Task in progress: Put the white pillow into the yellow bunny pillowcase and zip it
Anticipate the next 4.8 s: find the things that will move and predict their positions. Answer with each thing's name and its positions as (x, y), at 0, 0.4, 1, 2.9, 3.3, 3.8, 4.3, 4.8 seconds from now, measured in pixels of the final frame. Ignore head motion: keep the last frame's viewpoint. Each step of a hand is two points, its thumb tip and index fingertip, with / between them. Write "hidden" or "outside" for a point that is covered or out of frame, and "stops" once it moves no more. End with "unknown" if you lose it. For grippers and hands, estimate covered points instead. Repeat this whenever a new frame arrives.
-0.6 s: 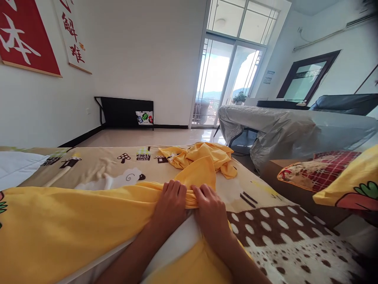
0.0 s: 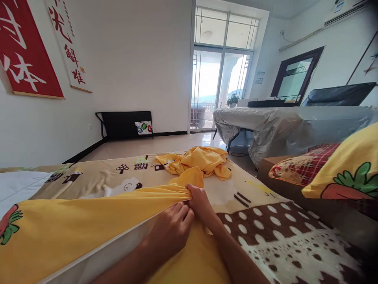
yellow pillowcase: (103, 221) (107, 214) (106, 215) (106, 216) (107, 217) stops
white pillow: (118, 252) (104, 248) (99, 253) hidden (104, 252) (100, 256) (102, 261) (102, 260)
left hand: (188, 219)/(193, 217) (180, 226)/(186, 222) (189, 218)/(192, 205) unknown
right hand: (189, 199)/(184, 197) (190, 198)/(182, 194) (188, 197)/(181, 192) (193, 192)/(188, 186) (197, 194)/(188, 184) (196, 194)/(189, 190) (197, 198)/(186, 190) (197, 197)/(186, 190)

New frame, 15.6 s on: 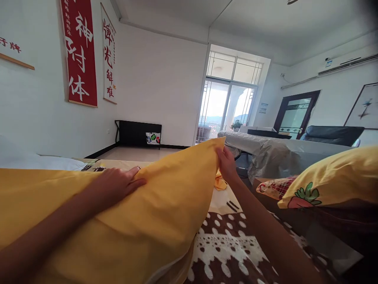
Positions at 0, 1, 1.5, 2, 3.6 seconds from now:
yellow pillowcase: (118, 221) (120, 213) (112, 199) (119, 202) (149, 180)
white pillow: (171, 275) (159, 268) (110, 257) (119, 254) (145, 226)
right hand: (217, 149)/(214, 151) (204, 155)/(200, 157) (211, 148)/(208, 151) (207, 150)/(206, 154) (197, 208)/(201, 213)

